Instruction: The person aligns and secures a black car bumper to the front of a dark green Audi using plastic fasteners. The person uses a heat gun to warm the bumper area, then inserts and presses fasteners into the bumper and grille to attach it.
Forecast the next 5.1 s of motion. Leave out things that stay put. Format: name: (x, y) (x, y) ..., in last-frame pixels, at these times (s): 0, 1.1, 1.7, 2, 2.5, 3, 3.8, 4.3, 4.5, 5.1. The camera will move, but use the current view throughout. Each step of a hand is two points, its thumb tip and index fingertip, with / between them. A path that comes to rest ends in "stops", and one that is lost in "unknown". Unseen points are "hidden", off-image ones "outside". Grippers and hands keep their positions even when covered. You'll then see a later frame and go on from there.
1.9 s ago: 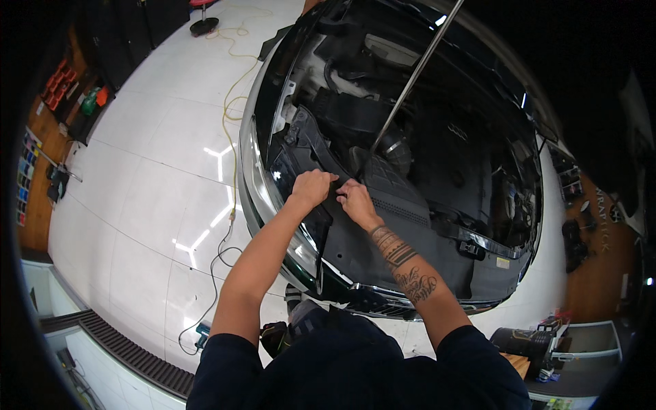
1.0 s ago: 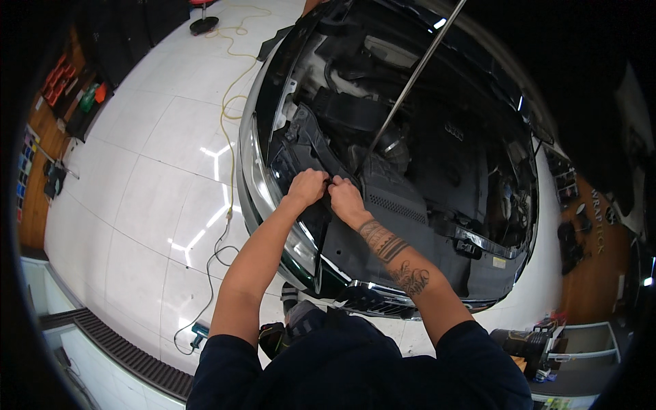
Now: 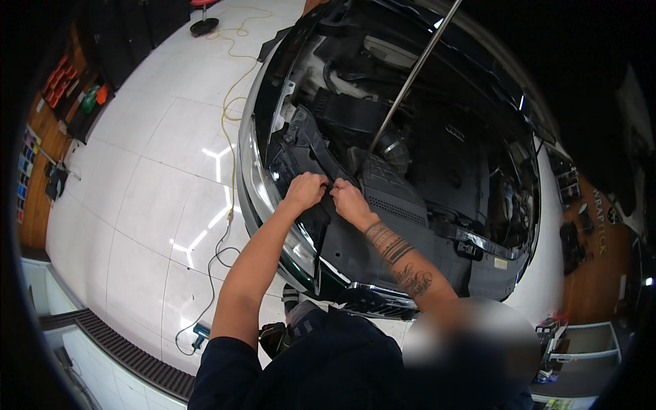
small black plastic fastener: hidden hidden (358, 296) (387, 303) (419, 319) (395, 316) (395, 311) (394, 307) (420, 306) hidden
left hand: (322, 188)/(325, 183) (298, 217)/(298, 210) (353, 297)/(353, 292) (382, 304)/(383, 301) (417, 319)/(417, 316) (394, 317)/(392, 313) (352, 302)/(353, 298) (396, 300)/(400, 302) (425, 301)/(427, 305) (441, 297)/(442, 293)
right hand: (335, 197)/(332, 193) (332, 203)/(337, 195) (360, 300)/(362, 301) (394, 304)/(390, 305) (423, 321)/(421, 318) (401, 318)/(397, 312) (449, 295)/(451, 291) (453, 301)/(456, 294) stops

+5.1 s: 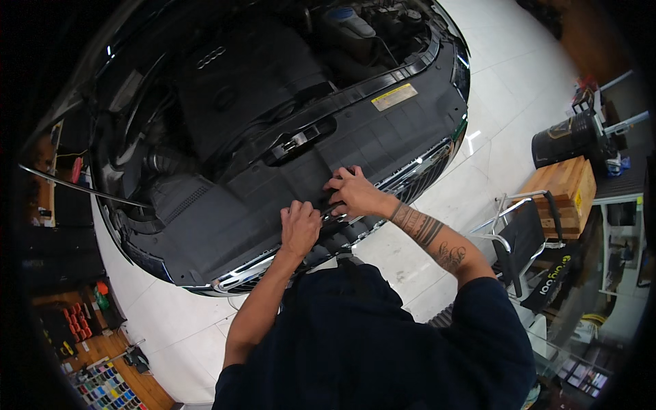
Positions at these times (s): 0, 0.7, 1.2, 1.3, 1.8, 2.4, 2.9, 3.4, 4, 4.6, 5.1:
left hand: (318, 221)/(316, 215) (324, 218)/(323, 214) (331, 220)/(329, 214) (333, 220)/(330, 216) (337, 217)/(333, 216) (334, 229)/(332, 220) (322, 220)/(323, 217) (318, 219)/(316, 215) (339, 210)/(336, 205) (334, 214)/(332, 213) (329, 215)/(326, 214)
right hand: (337, 216)/(336, 205) (339, 218)/(339, 211) (341, 210)/(340, 207) (345, 209)/(342, 206) (350, 204)/(347, 205) (345, 219)/(339, 213) (333, 215)/(332, 213) (334, 213)/(328, 208) (353, 200)/(347, 197) (348, 206)/(342, 204) (346, 208)/(343, 207)

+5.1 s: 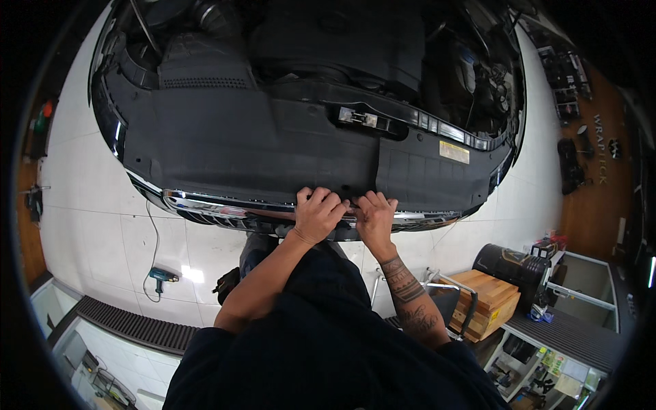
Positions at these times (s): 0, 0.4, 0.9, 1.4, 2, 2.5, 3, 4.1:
left hand: (344, 207)/(343, 204) (340, 205)/(342, 200) (342, 204)/(342, 202) (341, 206)/(341, 202) (338, 183)/(334, 181) (307, 152)/(306, 151) (272, 182)/(269, 180) (137, 160)/(132, 156)
right hand: (358, 210)/(359, 208) (354, 208)/(355, 201) (361, 207)/(357, 201) (358, 209)/(357, 200) (372, 159)/(368, 160) (337, 167)/(336, 171) (300, 221)/(310, 184) (241, 210)/(237, 179)

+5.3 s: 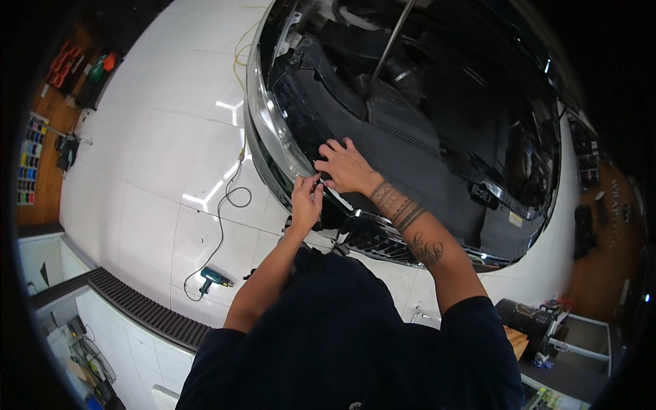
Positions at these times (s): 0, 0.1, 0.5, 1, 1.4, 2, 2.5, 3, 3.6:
small black plastic fastener: (316, 184) (315, 184) (321, 180) (314, 180) (308, 202) (309, 203) (325, 240) (449, 213) (487, 218)
left hand: (320, 186)/(319, 174) (320, 183)/(319, 176) (325, 184)/(321, 177) (322, 183)/(315, 177) (326, 209)/(314, 210) (325, 210)/(310, 210) (323, 245)/(330, 245) (454, 215)/(452, 210) (487, 222)/(493, 214)
right hand: (327, 181)/(323, 169) (327, 182)/(322, 170) (337, 183)/(327, 167) (332, 186)/(321, 170) (349, 194)/(353, 187) (347, 192)/(348, 186) (379, 296)/(381, 298) (339, 362)/(341, 361) (450, 318)/(451, 316)

